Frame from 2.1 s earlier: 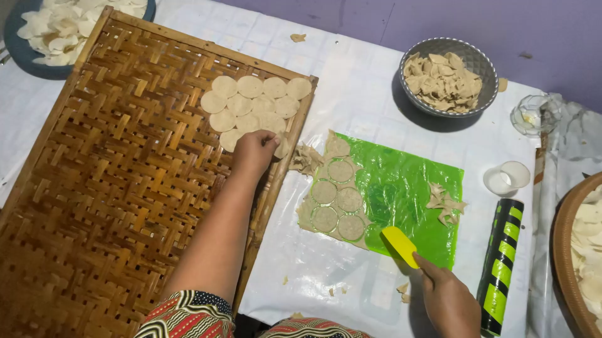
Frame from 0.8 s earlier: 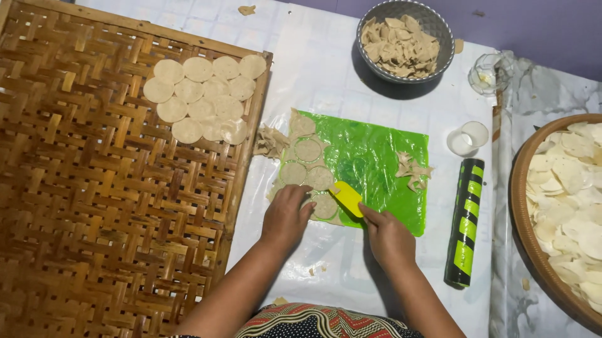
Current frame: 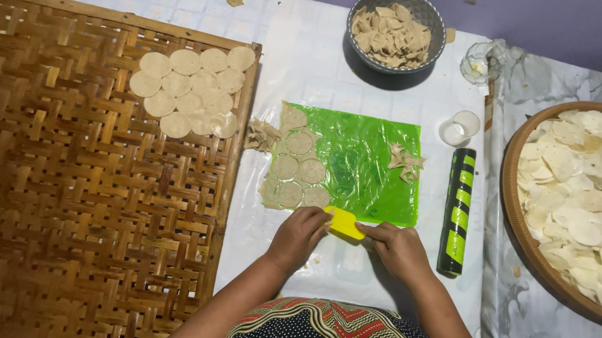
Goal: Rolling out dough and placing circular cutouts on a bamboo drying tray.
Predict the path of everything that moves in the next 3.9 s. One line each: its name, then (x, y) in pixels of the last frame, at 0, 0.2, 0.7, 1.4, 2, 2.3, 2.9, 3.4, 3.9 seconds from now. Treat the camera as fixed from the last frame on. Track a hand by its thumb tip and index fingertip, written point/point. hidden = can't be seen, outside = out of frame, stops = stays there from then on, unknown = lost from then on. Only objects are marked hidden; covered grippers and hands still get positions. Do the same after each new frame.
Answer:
yellow spatula: (344, 223) (362, 206) (387, 185) (338, 215) (365, 200) (367, 199) (357, 195) (337, 191) (349, 179)
round dough cutout: (316, 198) (316, 198) (316, 198) (319, 200) (248, 129) (240, 99) (233, 120) (228, 127) (228, 127)
round dough cutout: (311, 171) (311, 171) (311, 171) (311, 171) (311, 171) (311, 171) (311, 171) (316, 172) (297, 162)
left hand: (326, 230)/(330, 214) (338, 232)/(341, 197) (295, 202)/(296, 186) (323, 216)/(315, 202) (252, 129)/(251, 124) (238, 97)/(239, 95) (232, 99)/(226, 78) (321, 197)/(311, 173) (301, 161)/(302, 158)
right hand: (367, 240)/(359, 226) (385, 231)/(378, 215) (401, 214)/(400, 206) (366, 234)/(356, 219) (389, 226)/(382, 210) (389, 226)/(384, 210) (383, 221)/(375, 205) (359, 209)/(354, 197) (373, 203)/(367, 191)

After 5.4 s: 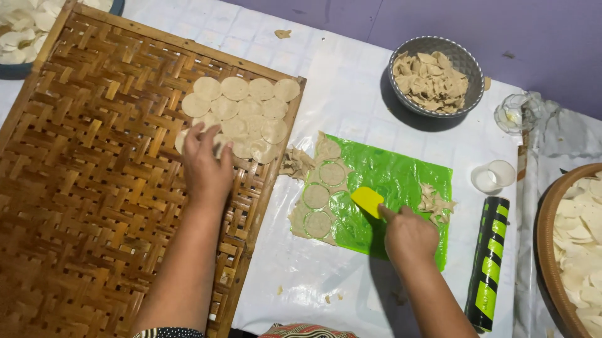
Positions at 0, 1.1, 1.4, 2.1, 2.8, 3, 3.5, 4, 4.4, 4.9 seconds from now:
yellow spatula: (369, 201) (353, 169) (357, 176) (380, 192) (393, 201) (413, 209) (455, 215) (415, 208) (420, 210) (419, 197)
clump of dough scraps: (296, 163) (296, 163) (296, 163) (296, 163) (296, 163) (296, 163) (296, 163) (308, 169) (312, 163) (411, 218)
left hand: (227, 145)/(217, 129) (325, 188)/(322, 167) (338, 185)/(335, 167) (320, 149)/(321, 148) (305, 161)/(303, 157) (314, 160)/(316, 153) (429, 221)/(431, 191) (286, 182)/(300, 150) (298, 165)/(304, 153) (400, 238)/(406, 214)
right hand: (396, 222)/(380, 213) (379, 197)/(367, 182) (383, 207)/(370, 189) (401, 222)/(392, 204) (410, 234)/(407, 216) (425, 244)/(426, 226) (455, 255)/(462, 233) (422, 243)/(425, 227) (420, 242)/(423, 226) (414, 224)/(424, 206)

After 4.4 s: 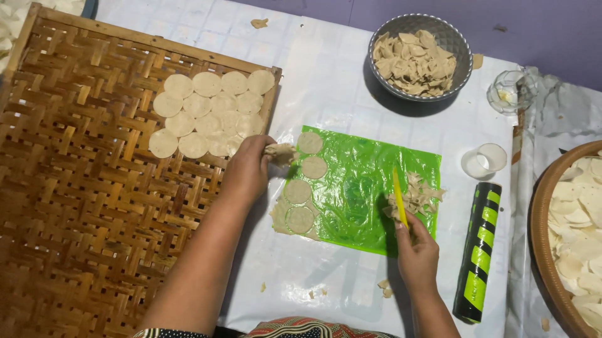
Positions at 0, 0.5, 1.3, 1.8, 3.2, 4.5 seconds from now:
yellow spatula: (399, 195) (397, 182) (327, 172) (340, 166) (331, 163) (360, 162)
round dough cutout: (313, 167) (313, 167) (309, 163) (243, 114) (185, 66) (185, 66)
round dough cutout: (309, 143) (309, 143) (309, 143) (309, 143) (309, 143) (226, 65)
clump of dough scraps: (280, 153) (387, 204) (394, 206) stops
left hand: (267, 157)/(273, 144) (378, 225)/(384, 200) (313, 175)/(308, 164) (236, 109)/(237, 101) (273, 119)/(274, 100) (218, 65)/(219, 62)
right hand: (399, 228)/(403, 212) (393, 210)/(403, 191) (355, 196)/(339, 182) (362, 198)/(355, 176) (354, 185)/(345, 168) (381, 191)/(376, 174)

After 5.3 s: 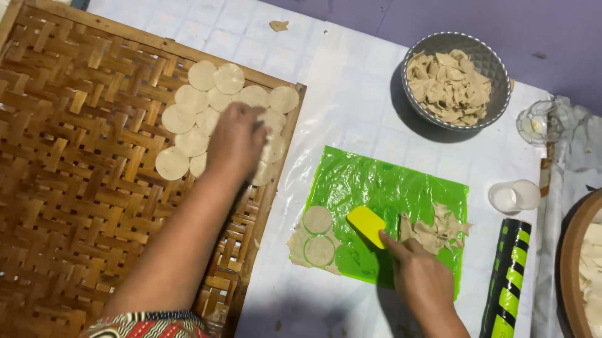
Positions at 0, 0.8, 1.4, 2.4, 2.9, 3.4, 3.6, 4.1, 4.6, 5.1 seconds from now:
yellow spatula: (368, 225) (346, 244) (390, 270) (343, 235) (361, 236) (370, 243) (369, 248) (355, 277) (330, 288) (340, 273)
round dough cutout: (317, 220) (318, 230) (318, 232) (311, 230) (157, 160) (157, 138) stops
left hand: (263, 128)/(263, 112) (306, 241)/(310, 229) (307, 236)/(308, 231) (312, 228)/(310, 227) (153, 154)/(156, 142) (145, 132)/(145, 124) (133, 131)/(126, 117) (304, 258)/(305, 245) (310, 282)/(313, 279) (299, 267)/(298, 258)
right hand: (400, 258)/(385, 235) (374, 271)/(361, 256) (400, 309)/(387, 298) (374, 271)/(362, 248) (388, 276)/(378, 251) (396, 284)/(386, 260) (397, 291)/(386, 265) (391, 311)/(375, 289) (370, 316)/(351, 301) (372, 303)/(359, 281)

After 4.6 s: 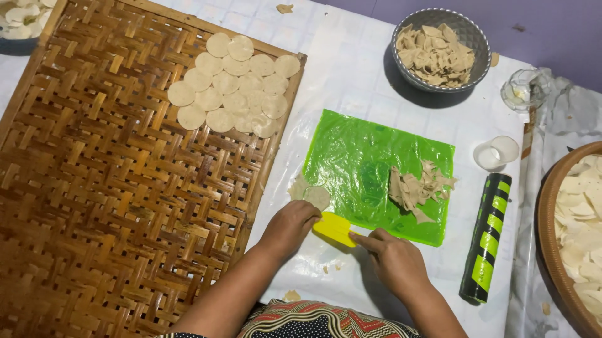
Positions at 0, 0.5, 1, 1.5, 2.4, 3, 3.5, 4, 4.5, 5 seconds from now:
yellow spatula: (334, 228) (343, 213) (355, 201) (361, 204) (350, 208) (319, 188) (419, 199) (439, 197) (421, 190) (442, 177)
round dough cutout: (316, 198) (316, 199) (314, 191) (197, 124) (174, 104) (169, 106) (180, 115) stops
clump of dough scraps: (404, 189) (404, 189) (404, 189) (404, 189) (404, 189) (404, 189) (404, 189) (422, 190) (395, 189) (394, 194)
loose ragged dough trimmings: (435, 181) (435, 181) (435, 181) (435, 181) (435, 181) (435, 181) (435, 181) (435, 181) (435, 181) (428, 168)
left hand: (315, 219)/(318, 218) (306, 211)/(305, 201) (310, 191)/(310, 189) (196, 123)/(196, 119) (163, 103)/(161, 101) (177, 117)/(156, 111) (395, 321)/(395, 328) unknown
right hand: (371, 251)/(353, 239) (372, 238)/(360, 220) (381, 231)/(370, 214) (387, 235)/(376, 217) (384, 244)/(370, 221) (338, 209)/(328, 196) (427, 240)/(420, 233) (441, 228)/(438, 218) (429, 225)/(426, 211) (447, 206)/(444, 197)

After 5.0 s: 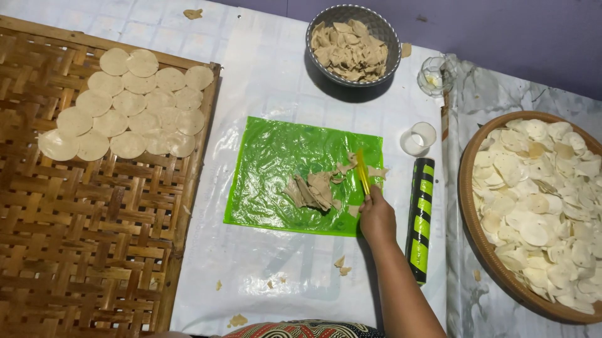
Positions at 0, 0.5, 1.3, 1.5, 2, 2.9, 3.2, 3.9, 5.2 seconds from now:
yellow spatula: (362, 173) (356, 170) (404, 203) (376, 194) (368, 206) (404, 208) stops
green and black striped rolling pin: (420, 220) (420, 220) (420, 220) (420, 220) (420, 220) (429, 203) (314, 196) (319, 177) (309, 219)
clump of dough scraps: (311, 191) (311, 191) (311, 191) (311, 191) (311, 191) (311, 191) (315, 188) (321, 182) (306, 200)
loose ragged dough trimmings: (348, 167) (326, 169) stops
left hand: (280, 236)/(286, 250) outside (290, 237)/(295, 229) (296, 240)/(298, 225) (297, 244)/(297, 224) (270, 212)/(271, 190) (291, 185)/(293, 161) (300, 139)/(295, 121) (281, 223)/(285, 196)
right hand: (370, 199)/(368, 190) (364, 199)/(363, 191) (396, 229)/(404, 206) (388, 231)/(391, 204) (369, 244)/(378, 227) (420, 251)/(440, 227) (343, 219)/(339, 192) (340, 148)/(348, 132) (342, 235)/(341, 204)

